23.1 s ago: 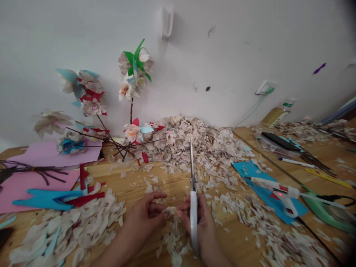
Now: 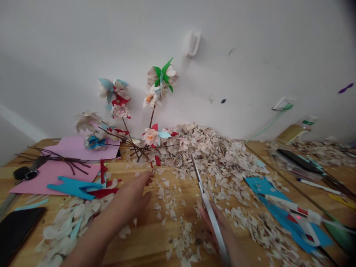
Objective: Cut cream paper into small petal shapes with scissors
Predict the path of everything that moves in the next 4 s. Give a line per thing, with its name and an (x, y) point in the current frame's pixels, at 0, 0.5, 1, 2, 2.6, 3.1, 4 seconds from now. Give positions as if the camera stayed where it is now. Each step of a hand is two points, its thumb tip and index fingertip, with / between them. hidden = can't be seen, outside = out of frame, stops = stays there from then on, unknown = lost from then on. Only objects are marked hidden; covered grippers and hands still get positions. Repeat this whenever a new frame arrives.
white-handled scissors: hidden hidden hidden (207, 196) (199, 197) (207, 194) (203, 196)
small cream paper piece: hidden hidden (176, 203) (167, 198) (185, 215) (186, 210) (185, 214)
left hand: (148, 192)/(153, 178) (162, 197)/(168, 190) (175, 202)/(176, 198) (165, 205)/(172, 196) (186, 219)/(184, 201) (184, 214)/(178, 198) (183, 215)/(180, 200)

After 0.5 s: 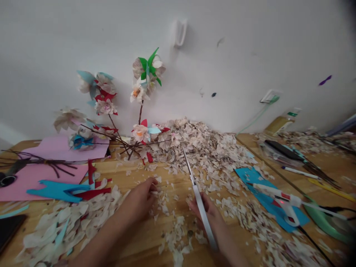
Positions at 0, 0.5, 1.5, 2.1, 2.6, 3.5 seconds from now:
white-handled scissors: hidden hidden (198, 189) (190, 192) (197, 188) (193, 190)
small cream paper piece: hidden (167, 199) (159, 194) (176, 209) (177, 205) (176, 209)
left hand: (153, 194)/(159, 186) (166, 198)/(167, 194) (157, 201)/(164, 192) (177, 213)/(175, 196) (175, 209)/(169, 193) (174, 210)/(171, 195)

